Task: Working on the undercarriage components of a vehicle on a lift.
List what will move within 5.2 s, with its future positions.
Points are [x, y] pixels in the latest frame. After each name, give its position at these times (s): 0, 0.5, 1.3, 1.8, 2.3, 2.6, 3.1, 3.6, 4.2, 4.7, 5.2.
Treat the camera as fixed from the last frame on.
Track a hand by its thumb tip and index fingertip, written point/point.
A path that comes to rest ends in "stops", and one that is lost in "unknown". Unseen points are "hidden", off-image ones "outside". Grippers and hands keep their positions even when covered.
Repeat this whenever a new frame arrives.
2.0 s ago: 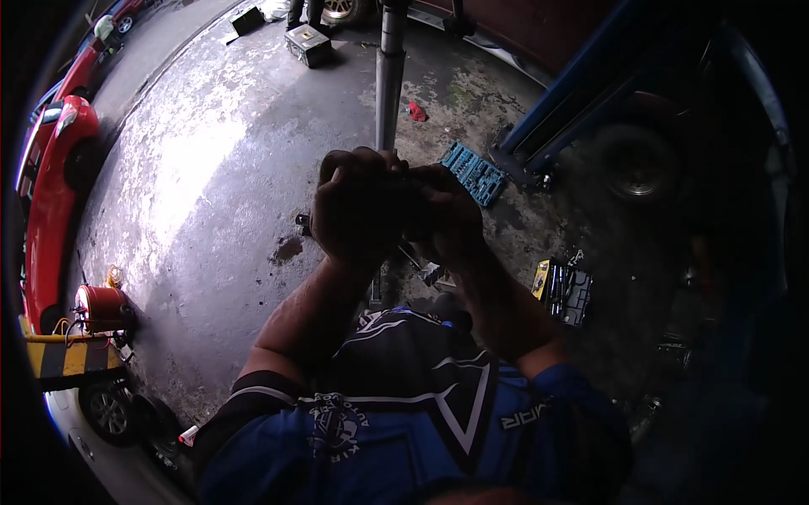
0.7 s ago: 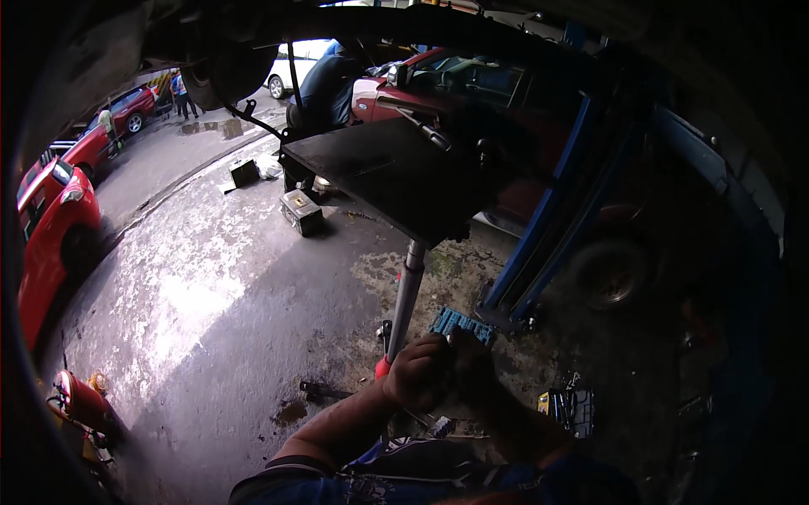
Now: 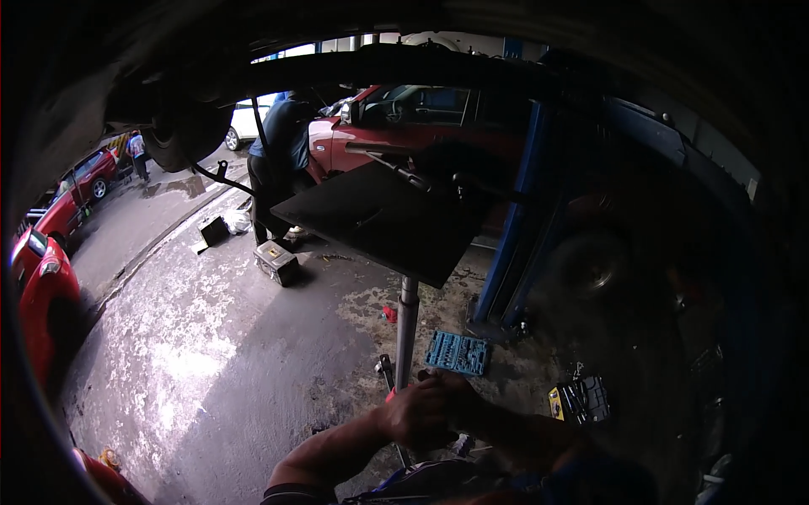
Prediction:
ratchet wrench with extension bar: hidden hidden hidden hidden [521, 68] [501, 68] [538, 90] [556, 167] [514, 157] [455, 385] [401, 421]
left hand: [448, 435]/[448, 426] [410, 400]/[402, 401] [357, 449]/[349, 452] [356, 445]/[347, 448] [376, 459]/[367, 464] [371, 472]/[361, 477] outside outside [318, 416]/[316, 400] [427, 406]/[406, 362] [345, 464]/[330, 422]
right hand: [430, 375]/[421, 380] [438, 370]/[434, 372] [433, 170]/[426, 158] [506, 93]/[510, 98] [528, 58]/[520, 63] [514, 61]/[509, 58] [545, 90]/[534, 82] [555, 143]/[542, 145] [484, 138]/[478, 153] [448, 379]/[450, 388] [351, 441]/[352, 452]

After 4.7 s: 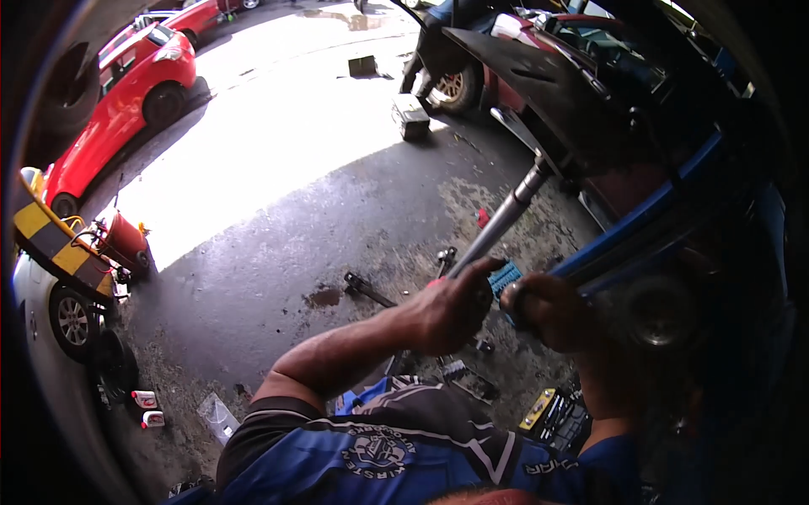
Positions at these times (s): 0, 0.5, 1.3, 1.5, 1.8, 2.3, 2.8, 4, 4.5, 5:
ratchet wrench with extension bar: [516, 307] [441, 306] [350, 299] [333, 297] [378, 293] [607, 50] outside outside outside outside
small metal socket: hidden hidden hidden hidden [367, 270] outside hidden hidden hidden hidden
left hand: [474, 308]/[489, 252] [356, 314]/[373, 267] [296, 306]/[321, 257] [305, 287]/[323, 265] [347, 265]/[358, 263] outside outside outside outside outside
right hand: [515, 295]/[508, 306] [378, 297]/[370, 308] [318, 296]/[310, 305] [333, 299]/[326, 296] [382, 288]/[374, 290] [565, 63]/[590, 2] outside outside outside outside

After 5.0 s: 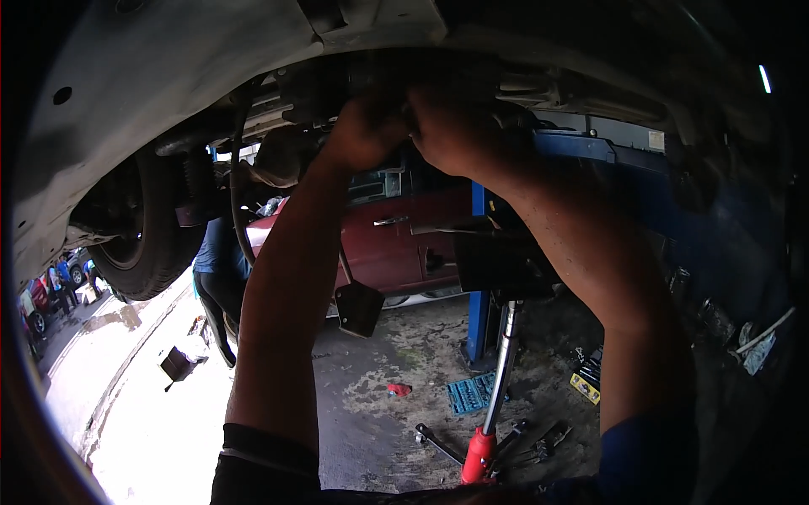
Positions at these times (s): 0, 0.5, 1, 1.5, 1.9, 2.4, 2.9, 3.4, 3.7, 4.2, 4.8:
ratchet wrench with extension bar: [412, 126] hidden hidden hidden hidden hidden [393, 133] [389, 178] [400, 176] [401, 127] [393, 126]
left hand: [407, 119]/[411, 92] [393, 121]/[386, 73] [416, 124]/[396, 68] [405, 120]/[388, 66] [403, 115]/[391, 68] [396, 122]/[403, 75] [357, 99]/[380, 103] [350, 99]/[364, 82] [356, 102]/[369, 86] [379, 117]/[381, 101] [380, 120]/[379, 101]
right hand: [414, 131]/[413, 100] [404, 131]/[404, 114] [424, 118]/[419, 96] [423, 124]/[422, 107] [415, 122]/[405, 104] [398, 115]/[396, 106] [401, 137]/[400, 117] [375, 118]/[392, 110] [385, 121]/[393, 104] [385, 137]/[390, 113] [391, 129]/[397, 116]

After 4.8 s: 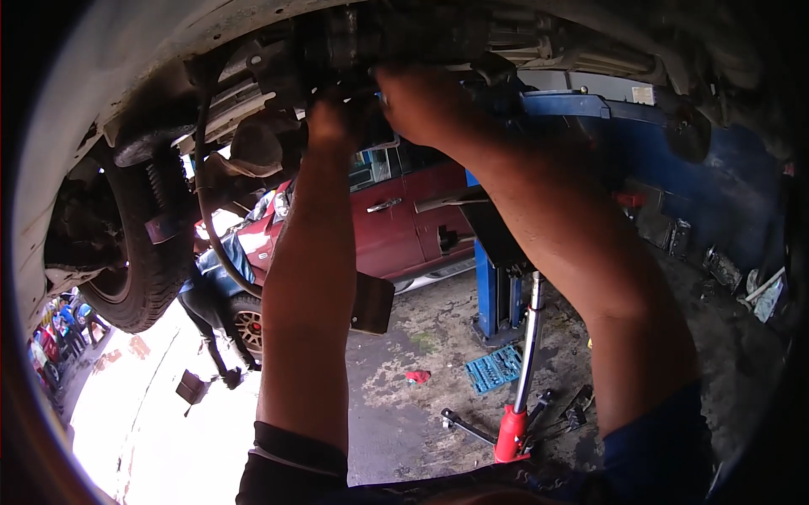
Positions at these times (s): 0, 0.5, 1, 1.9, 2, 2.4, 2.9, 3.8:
ratchet wrench with extension bar: [382, 95] [382, 97] [387, 80] [401, 120] [384, 79] [385, 87] [419, 137] [394, 90]
left hand: [365, 93]/[362, 73] [349, 79]/[362, 69] [368, 89]/[363, 79] [348, 82]/[363, 73] [350, 84]/[361, 76] [375, 92]/[366, 76] [369, 83]/[367, 73] [362, 80]/[370, 73]

